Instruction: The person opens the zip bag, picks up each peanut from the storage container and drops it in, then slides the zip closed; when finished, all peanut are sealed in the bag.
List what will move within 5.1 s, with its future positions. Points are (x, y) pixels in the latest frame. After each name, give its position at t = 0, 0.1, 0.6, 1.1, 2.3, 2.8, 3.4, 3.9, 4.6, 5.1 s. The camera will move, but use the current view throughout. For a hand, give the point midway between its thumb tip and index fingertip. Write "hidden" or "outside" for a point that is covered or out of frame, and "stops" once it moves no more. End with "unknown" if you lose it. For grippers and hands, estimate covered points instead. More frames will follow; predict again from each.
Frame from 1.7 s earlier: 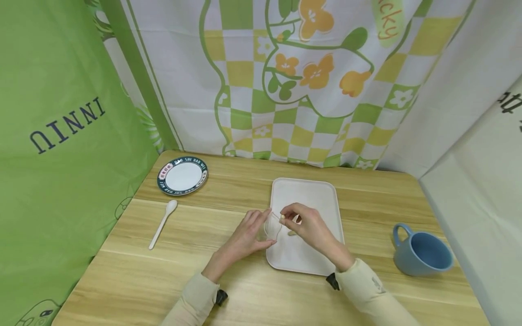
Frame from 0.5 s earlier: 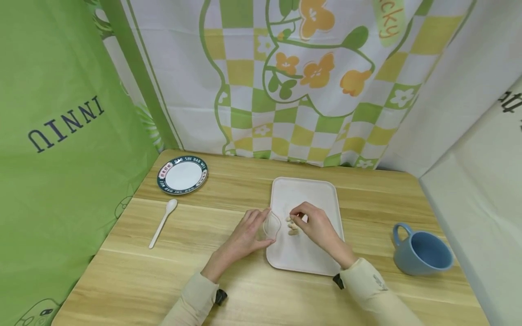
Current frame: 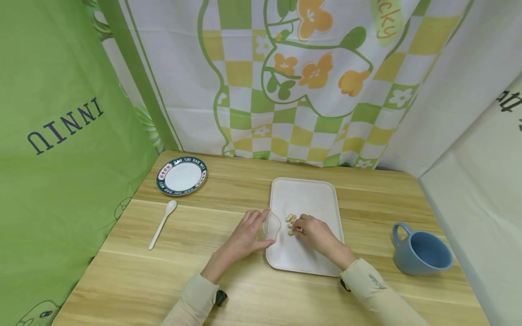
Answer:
peanut: (291, 233) (291, 233) (290, 234) (296, 225) (275, 224) hidden hidden hidden hidden hidden
right hand: (298, 231) (298, 232) (296, 234) (298, 225) (280, 225) (280, 225) (301, 219) (296, 226) (297, 228) (300, 222)

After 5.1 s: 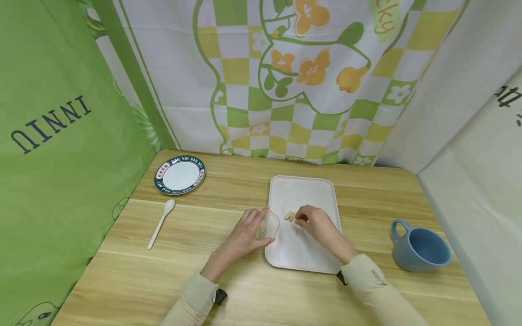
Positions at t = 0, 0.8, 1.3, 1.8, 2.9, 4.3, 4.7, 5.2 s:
peanut: (294, 221) (278, 223) (277, 226) hidden hidden hidden hidden hidden
peanut: (291, 217) (291, 217) (291, 217) (291, 217) (291, 218) (278, 219) (274, 224) hidden
right hand: (299, 220) (284, 224) (281, 224) (298, 211) (296, 214) (281, 217) (278, 221) (284, 211)

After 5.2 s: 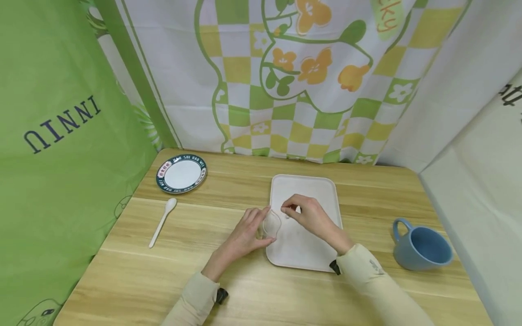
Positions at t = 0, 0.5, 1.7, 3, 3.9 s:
peanut: (288, 216) (289, 215) (288, 212) (275, 222) hidden
right hand: (286, 210) (294, 212) (292, 213) (280, 223) (284, 220)

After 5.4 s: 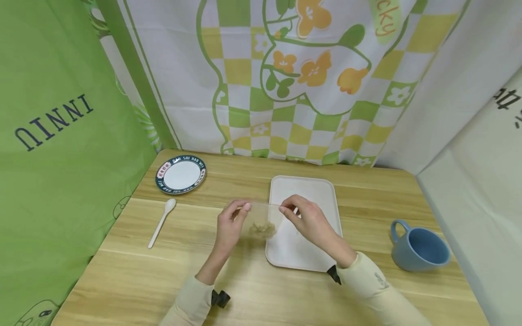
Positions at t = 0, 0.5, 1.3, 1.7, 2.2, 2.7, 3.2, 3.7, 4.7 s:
clear zip bag: (263, 221) (265, 222) (268, 226) (267, 226) (267, 224) (267, 224) (270, 228) stops
left hand: (254, 205) (266, 209) (270, 213) stops
right hand: (284, 209) (276, 213) (275, 215) (275, 216) (279, 216) (282, 216) stops

